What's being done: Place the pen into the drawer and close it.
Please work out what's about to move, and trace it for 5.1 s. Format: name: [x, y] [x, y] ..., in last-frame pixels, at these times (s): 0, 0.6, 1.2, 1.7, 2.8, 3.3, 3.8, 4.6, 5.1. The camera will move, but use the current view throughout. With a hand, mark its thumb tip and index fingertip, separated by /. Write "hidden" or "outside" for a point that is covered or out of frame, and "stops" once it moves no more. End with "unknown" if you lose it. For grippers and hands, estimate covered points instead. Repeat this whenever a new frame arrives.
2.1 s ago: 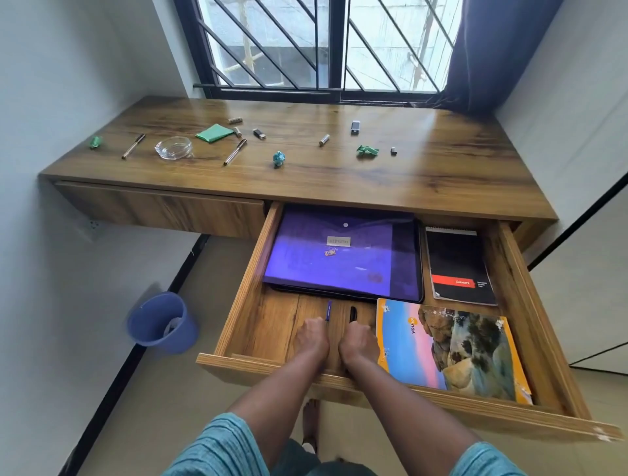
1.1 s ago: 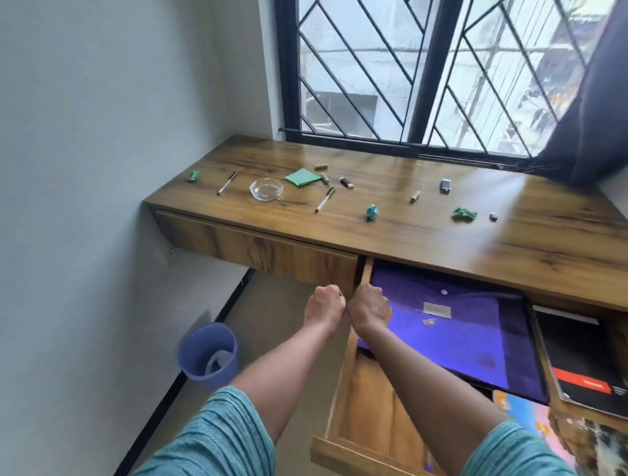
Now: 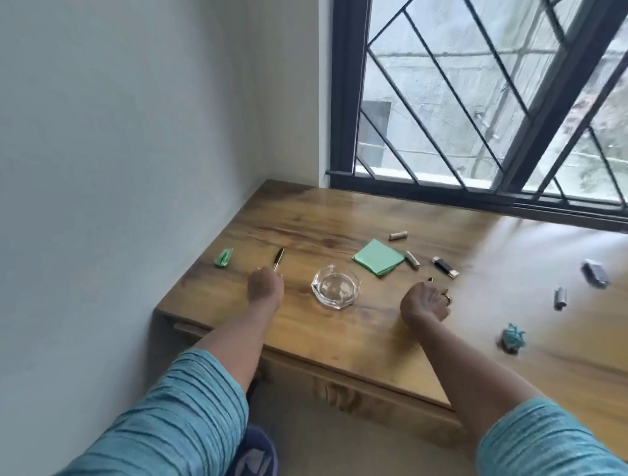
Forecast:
black-capped pen: [277, 263] [275, 285] outside outside outside outside outside hidden hidden
black-capped pen: [429, 285] [415, 336] outside outside hidden hidden hidden hidden hidden
left hand: [278, 274]/[267, 279] [271, 295]/[267, 296] outside outside outside outside outside outside outside
right hand: [426, 295]/[431, 293] [426, 318]/[423, 312] outside outside outside unknown

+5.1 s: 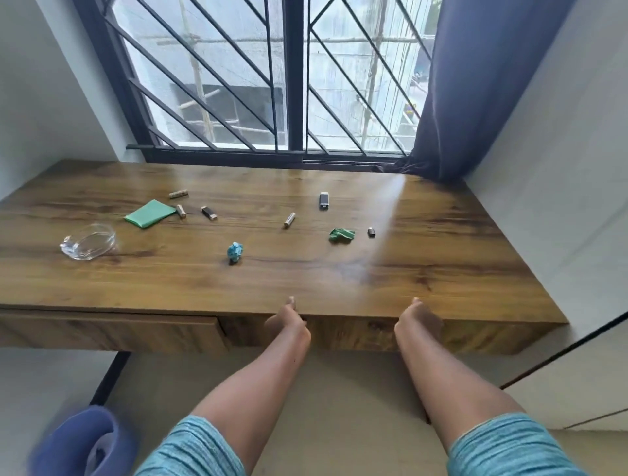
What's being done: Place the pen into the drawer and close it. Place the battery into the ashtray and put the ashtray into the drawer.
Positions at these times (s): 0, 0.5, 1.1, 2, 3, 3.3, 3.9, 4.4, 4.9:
wooden drawer: [378, 333] [379, 331] [321, 333] stops
silver battery: [181, 211] [181, 211] [181, 211] [183, 213] [81, 229] [82, 235] [84, 246] stops
silver battery: [289, 220] [289, 220] [289, 220] hidden [90, 222] [89, 228] [87, 241] stops
left hand: [296, 297]/[297, 308] [295, 312]/[290, 308] [191, 262]/[198, 261] [181, 205]/[168, 206] [83, 234]/[84, 236] [79, 240]/[77, 242] [89, 226]/[79, 225] [152, 191]/[153, 194] [160, 191]/[168, 195]
right hand: [418, 298]/[419, 319] [376, 295]/[379, 337] [300, 240]/[301, 240] [264, 195]/[263, 198] [93, 224]/[96, 224] [88, 236]/[97, 234] [102, 215]/[109, 217] [170, 189]/[172, 190] [172, 191]/[177, 193]

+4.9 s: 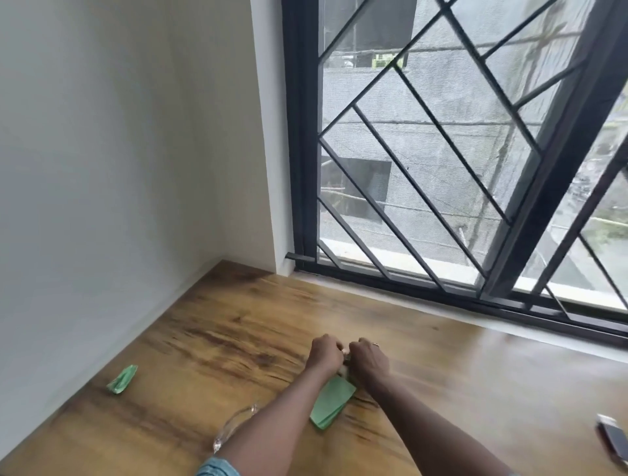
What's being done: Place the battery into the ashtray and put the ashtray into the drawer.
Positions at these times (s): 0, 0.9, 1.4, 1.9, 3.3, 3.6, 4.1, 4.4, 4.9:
silver battery: [345, 353] [255, 412] [250, 431] [251, 444] stops
left hand: [336, 352]/[341, 355] [249, 414]/[254, 411] [249, 425]/[257, 420] [237, 432]/[248, 412] outside outside outside outside outside
right hand: [351, 355]/[353, 355] [261, 430]/[263, 416] [262, 436]/[259, 430] [271, 455]/[269, 459] outside outside outside outside outside

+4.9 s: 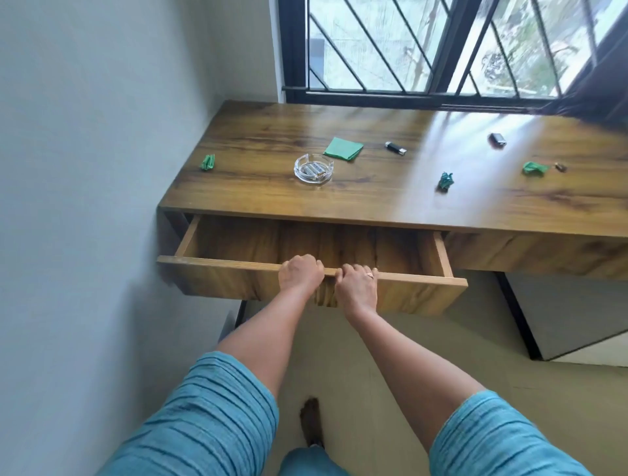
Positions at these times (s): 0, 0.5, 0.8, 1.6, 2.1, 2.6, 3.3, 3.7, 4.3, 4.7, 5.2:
wooden drawer: [314, 260] [312, 282] [310, 293] [307, 321] [264, 298] stops
silver battery: [308, 172] [308, 172] [308, 172] [308, 172] [308, 172] [308, 172] [311, 178] [345, 216] [377, 336] [392, 371] [386, 382]
silver battery: [320, 168] [320, 168] [320, 168] [320, 168] [320, 168] [320, 168] [320, 174] [357, 210] [391, 329] [401, 363] [396, 372]
silver battery: [314, 170] [314, 170] [314, 170] [314, 170] [314, 170] [314, 170] [316, 177] [351, 213] [384, 332] [397, 367] [392, 377]
glass ashtray: [314, 169] [314, 169] [314, 169] [314, 169] [314, 169] [313, 168] [317, 175] [349, 210] [384, 329] [392, 365] [388, 377]
left hand: [317, 257]/[310, 267] [311, 326]/[304, 324] [318, 361]/[304, 348] [316, 441]/[293, 415] [316, 278]/[309, 290] [298, 169]/[294, 170] [306, 163]/[303, 169] [338, 210]/[334, 204] [371, 332]/[372, 325] [377, 364]/[375, 354] [370, 371]/[367, 361]
right hand: [341, 267]/[341, 271] [338, 319]/[340, 325] [338, 356]/[340, 346] [336, 437]/[341, 450] [325, 281]/[326, 284] [310, 192]/[332, 163] [309, 186]/[331, 147] [339, 226]/[363, 183] [374, 358]/[399, 299] [382, 394]/[409, 333] [377, 408]/[408, 346]

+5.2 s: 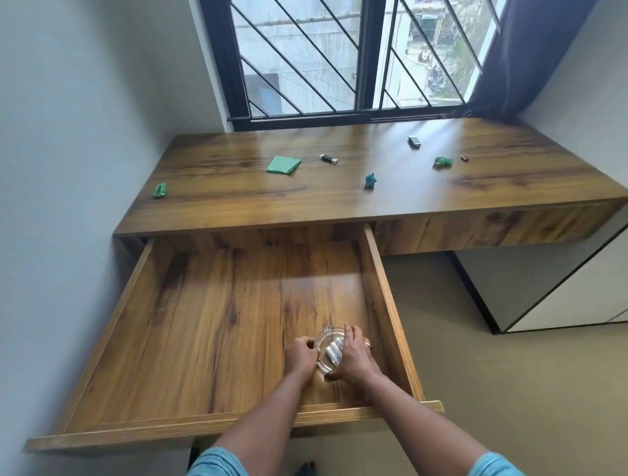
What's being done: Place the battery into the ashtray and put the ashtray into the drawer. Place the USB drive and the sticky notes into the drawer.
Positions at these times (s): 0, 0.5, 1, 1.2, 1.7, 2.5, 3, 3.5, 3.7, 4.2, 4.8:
slim black USB drive: [329, 159] [329, 159] [329, 159] [329, 159] [329, 159] [329, 159] [326, 151] [341, 161] [340, 175] [325, 231] [268, 343]
wide dark USB drive: [414, 142] [414, 142] [414, 142] [414, 142] [414, 142] [414, 142] [411, 143] [406, 144] [407, 159] [412, 205] [338, 304]
left hand: [316, 347]/[315, 341] [332, 310]/[335, 310] [413, 268]/[410, 264] [450, 260]/[444, 255] [438, 203]/[430, 201] [349, 154]/[336, 158] [331, 155]/[323, 160] [336, 171]/[325, 173] [341, 187]/[328, 188] [320, 244]/[310, 239] [266, 349]/[258, 357]
right hand: [323, 378]/[347, 321] [343, 324]/[351, 309] [432, 268]/[425, 266] [463, 258]/[455, 256] [456, 207]/[448, 206] [420, 142]/[419, 142] [416, 135]/[409, 136] [411, 148]/[399, 141] [409, 164]/[399, 156] [410, 212]/[398, 196] [332, 313]/[330, 297]

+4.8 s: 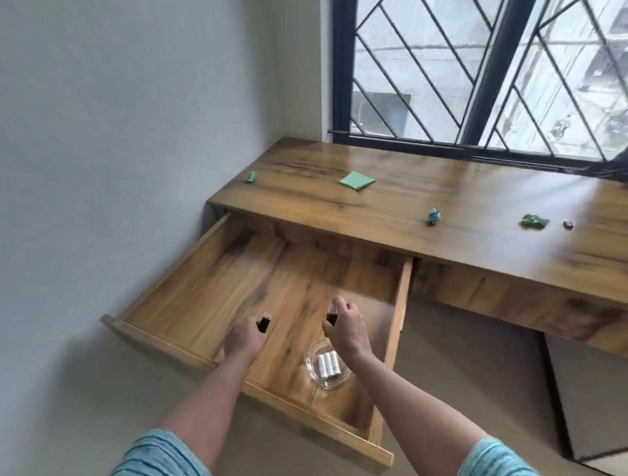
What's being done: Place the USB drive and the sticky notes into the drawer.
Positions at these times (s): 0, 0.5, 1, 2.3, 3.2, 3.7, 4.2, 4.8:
wide dark USB drive: [332, 316] [276, 338] [277, 331] [279, 337] stops
left hand: [264, 329]/[257, 332] [256, 334]/[250, 330] [254, 334]/[250, 328] [531, 297]/[519, 295] [551, 209]/[546, 208] [554, 221]/[553, 220] [531, 287]/[524, 285] [335, 307]/[334, 306]
right hand: [327, 323]/[333, 308] [270, 336]/[278, 324] [277, 330]/[282, 324] [560, 312]/[558, 308] [565, 216]/[556, 218] [582, 237]/[570, 238] [553, 294]/[548, 288] [356, 308]/[350, 309]

